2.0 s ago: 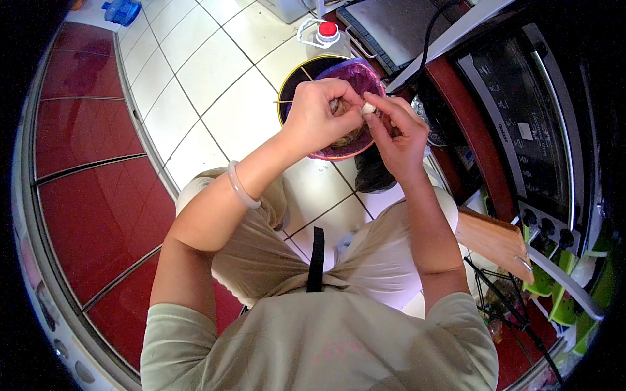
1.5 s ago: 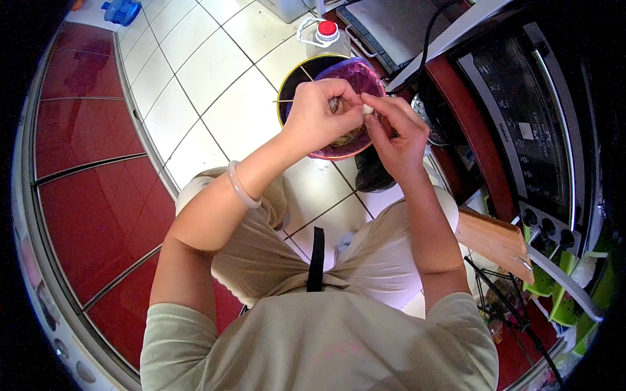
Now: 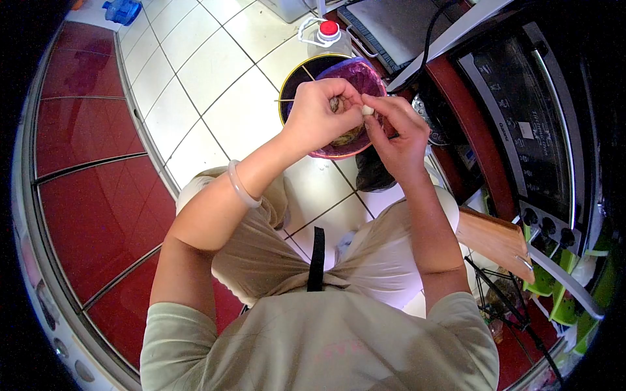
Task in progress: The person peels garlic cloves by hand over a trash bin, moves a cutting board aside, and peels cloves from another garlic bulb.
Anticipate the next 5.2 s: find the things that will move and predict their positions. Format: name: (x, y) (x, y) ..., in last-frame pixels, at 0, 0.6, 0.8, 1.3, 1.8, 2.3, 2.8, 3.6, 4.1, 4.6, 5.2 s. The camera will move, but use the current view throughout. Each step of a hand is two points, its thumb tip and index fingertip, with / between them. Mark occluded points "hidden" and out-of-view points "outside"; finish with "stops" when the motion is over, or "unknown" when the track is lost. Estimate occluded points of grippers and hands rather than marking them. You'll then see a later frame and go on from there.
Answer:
garlic clove: (368, 110) (376, 102) (376, 101) (376, 99) (376, 100) (377, 99) (364, 107) (377, 102) (363, 103) (379, 113) (378, 114)
garlic clove: hidden hidden hidden hidden hidden hidden hidden hidden hidden (338, 102) (355, 104)
left hand: (356, 109)/(354, 107) (351, 104)/(351, 102) (349, 101)/(349, 99) (346, 99)/(346, 96) (342, 94)/(342, 94) (350, 99)/(352, 94) (351, 104)/(348, 100) (343, 104)/(336, 100) (355, 103)/(352, 101) (326, 63)/(351, 83) (349, 110)/(347, 99)
right hand: (371, 118)/(368, 97) (378, 110)/(379, 91) (377, 109)/(378, 93) (376, 109)/(378, 91) (377, 110)/(381, 94) (382, 105)/(382, 91) (366, 119)/(363, 105) (384, 102)/(366, 96) (362, 109)/(363, 100) (389, 93)/(376, 94) (358, 105)/(361, 96)

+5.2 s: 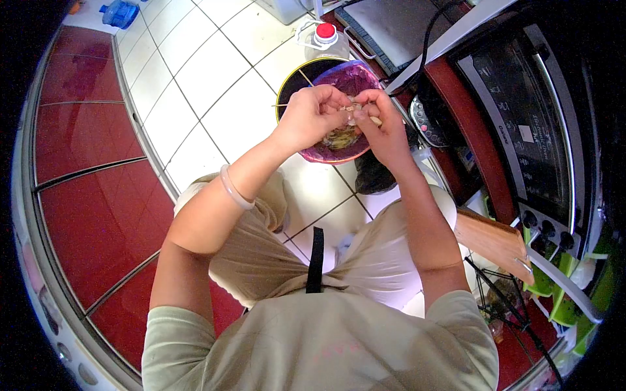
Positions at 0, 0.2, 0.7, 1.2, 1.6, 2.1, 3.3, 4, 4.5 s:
garlic clove: (376, 120) (378, 120) (377, 125) (385, 120) (392, 118) hidden (381, 122) (385, 119) (380, 126)
left hand: (346, 116)/(344, 105) (349, 116)/(345, 108) (338, 94)/(345, 97) (349, 104)/(354, 105) (348, 111)/(349, 110) (342, 112)/(346, 102) (339, 101)/(343, 98) (349, 108)/(348, 109) (349, 116)/(349, 119)
right hand: (355, 111)/(358, 102) (355, 114)/(352, 101) (353, 120)/(353, 109) (359, 110)/(361, 103) (367, 117)/(365, 110) (373, 112)/(367, 104) (357, 116)/(359, 106) stops

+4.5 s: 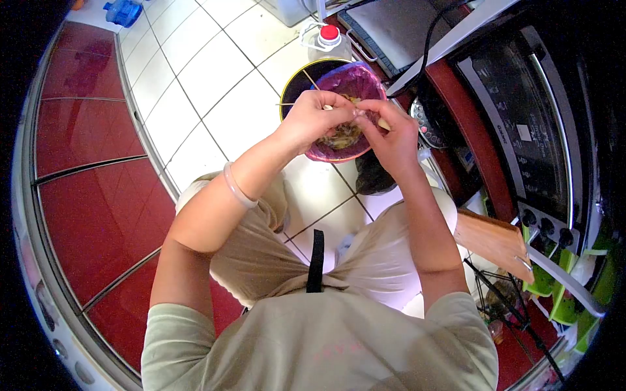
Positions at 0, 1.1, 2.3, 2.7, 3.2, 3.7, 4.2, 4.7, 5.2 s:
garlic clove: (383, 123) (395, 118) (395, 118) (386, 119) (398, 113) (390, 113) (383, 124) (390, 121) (395, 115)
garlic clove: (359, 112) (364, 106) (366, 103) (358, 104) (369, 100) (360, 102) (355, 109) (359, 105) (367, 102)
left hand: (354, 113)/(353, 116) (338, 108)/(336, 110) (343, 97)/(344, 102) (347, 106)/(341, 104) (343, 107)/(336, 104) (354, 105)/(350, 96) (346, 109)/(343, 106) stops
right hand: (359, 117)/(365, 109) (368, 110)/(366, 103) (369, 108)/(367, 100) (360, 110)/(362, 100) (374, 103)/(373, 94) (365, 106)/(363, 96) (361, 112)/(362, 103) (365, 109)/(365, 103) (372, 103)/(368, 95)

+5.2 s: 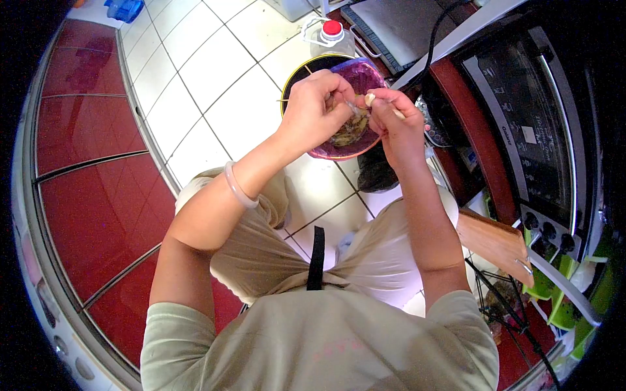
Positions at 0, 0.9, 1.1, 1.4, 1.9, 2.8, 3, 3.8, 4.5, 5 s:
garlic clove: (370, 100) (356, 106) (353, 109) (361, 102) (368, 102) (362, 104) (362, 104) hidden hidden hidden
garlic clove: hidden (324, 97) (324, 98) (322, 96) hidden hidden hidden (342, 113) (353, 105) (358, 101)
left hand: (349, 105)/(346, 99) (349, 106)/(345, 104) (348, 108)/(342, 107) (346, 102)/(341, 102) (350, 111)/(351, 102) (348, 111)/(347, 104) (349, 108)/(347, 101) (334, 77)/(353, 95) (343, 107)/(343, 107) (353, 108)/(353, 102)
right hand: (375, 101)/(370, 92) (360, 111)/(360, 99) (358, 114)/(357, 101) (359, 110)/(364, 99) (372, 104)/(367, 97) (370, 105)/(366, 103) (371, 104)/(366, 103) (363, 103)/(361, 101) (358, 111)/(361, 104) (364, 106)/(364, 101)

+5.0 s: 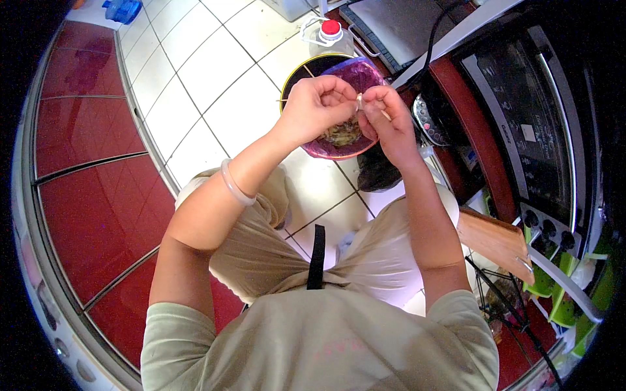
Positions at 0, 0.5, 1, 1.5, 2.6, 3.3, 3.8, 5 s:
left hand: (353, 107)/(354, 101) (349, 105)/(350, 107) (349, 105)/(349, 104) (343, 95)/(344, 97) (349, 102)/(347, 101) (350, 101)/(349, 101) (350, 101)/(345, 100) (344, 104)/(341, 104)

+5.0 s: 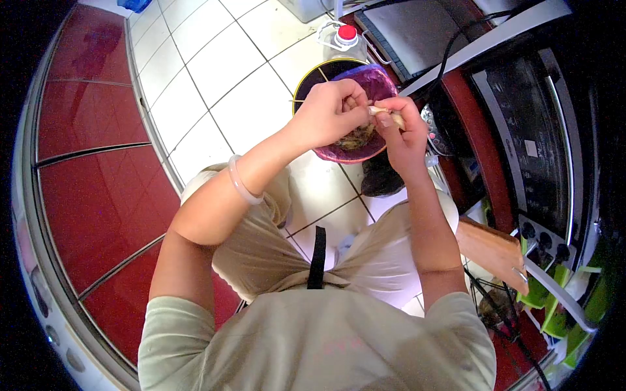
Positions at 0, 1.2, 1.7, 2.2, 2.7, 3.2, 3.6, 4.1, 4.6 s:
left hand: (362, 110)/(358, 109) (378, 124)/(375, 112) (371, 110)/(371, 111) (376, 112)/(376, 107) (375, 94)/(379, 87) (364, 125)/(384, 140) (302, 282)/(291, 276) (296, 347)/(281, 346) (314, 356)/(308, 357)
right hand: (379, 113)/(378, 106) (402, 103)/(378, 92) (390, 110)/(378, 98) (389, 109)/(388, 100) (396, 106)/(398, 97) (380, 180)/(395, 154) (421, 334)/(438, 311) (514, 313)/(516, 306) (533, 238)/(537, 230)

